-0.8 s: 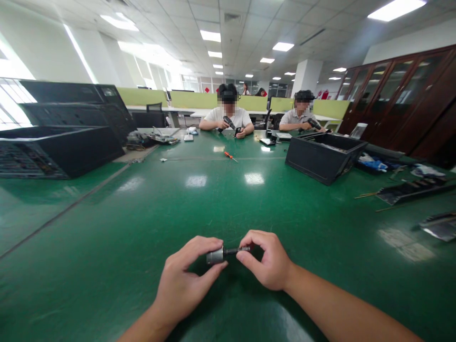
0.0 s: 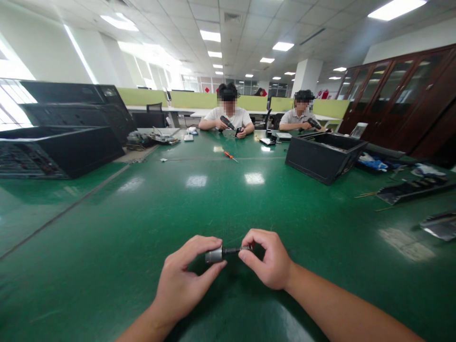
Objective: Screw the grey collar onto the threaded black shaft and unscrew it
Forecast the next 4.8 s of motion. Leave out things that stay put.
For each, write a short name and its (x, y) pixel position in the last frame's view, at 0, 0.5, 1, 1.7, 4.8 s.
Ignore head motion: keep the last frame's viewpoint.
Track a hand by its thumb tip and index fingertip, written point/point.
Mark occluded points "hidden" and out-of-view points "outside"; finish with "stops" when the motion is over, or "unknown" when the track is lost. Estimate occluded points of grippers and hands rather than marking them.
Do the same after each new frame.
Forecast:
right hand: (241, 253)/(244, 255) (243, 252)/(247, 255) (244, 251)/(248, 254) (245, 250)/(249, 253) (240, 296)/(224, 280)

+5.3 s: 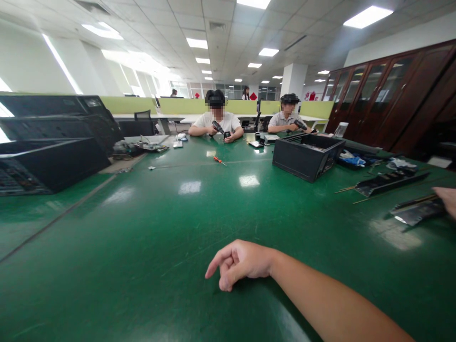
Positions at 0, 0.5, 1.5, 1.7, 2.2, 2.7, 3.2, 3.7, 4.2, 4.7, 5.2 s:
grey collar on threaded black shaft: hidden (163, 260) (215, 255) (217, 257) (215, 257) (216, 256) (215, 256) stops
right hand: (217, 295)/(206, 281) (224, 260)/(217, 240) (220, 268)/(217, 253) (222, 266)/(219, 256) (220, 260)/(216, 257) (220, 260)/(217, 258) (221, 259)/(219, 258) (222, 258)/(220, 257) (222, 258)/(221, 256) (223, 255)/(222, 254) (225, 255)/(224, 253)

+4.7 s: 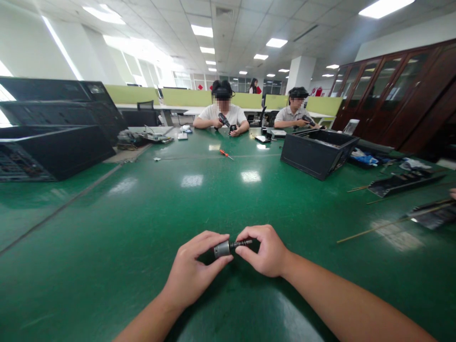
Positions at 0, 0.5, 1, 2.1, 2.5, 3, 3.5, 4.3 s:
grey collar on threaded black shaft: (228, 248) (227, 247) (226, 246) (224, 244) (223, 243) (222, 243) (221, 241) (220, 240)
left hand: (229, 255)/(231, 239) (228, 254)/(230, 239) (227, 253)/(229, 237) (225, 251)/(227, 236) (224, 251)/(226, 236) (223, 251)/(224, 235) (221, 249)/(222, 233) (218, 246)/(221, 233)
right hand: (237, 250)/(236, 249) (238, 250)/(237, 248) (240, 248)/(239, 247) (242, 245)/(241, 245) (242, 244)/(242, 245) (243, 243)/(243, 244) stops

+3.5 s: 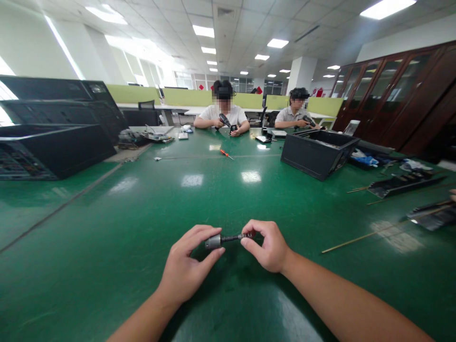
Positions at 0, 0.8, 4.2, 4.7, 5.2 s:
grey collar on threaded black shaft: (221, 240) (219, 239) hidden hidden (187, 264)
right hand: (243, 241)/(243, 242) (244, 240)/(244, 241) (239, 256)/(227, 254) (239, 256)/(226, 254) (238, 260)/(233, 243)

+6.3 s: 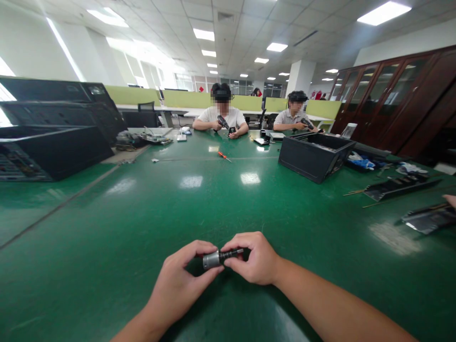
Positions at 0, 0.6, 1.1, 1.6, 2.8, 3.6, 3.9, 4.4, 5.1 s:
right hand: (226, 264)/(220, 257) (225, 264)/(222, 261) (224, 263)/(223, 261) (223, 263)/(223, 261) (225, 259)/(224, 259) (227, 258)/(226, 259) (227, 257)/(226, 257) (228, 255)/(227, 256) (230, 253)/(230, 255)

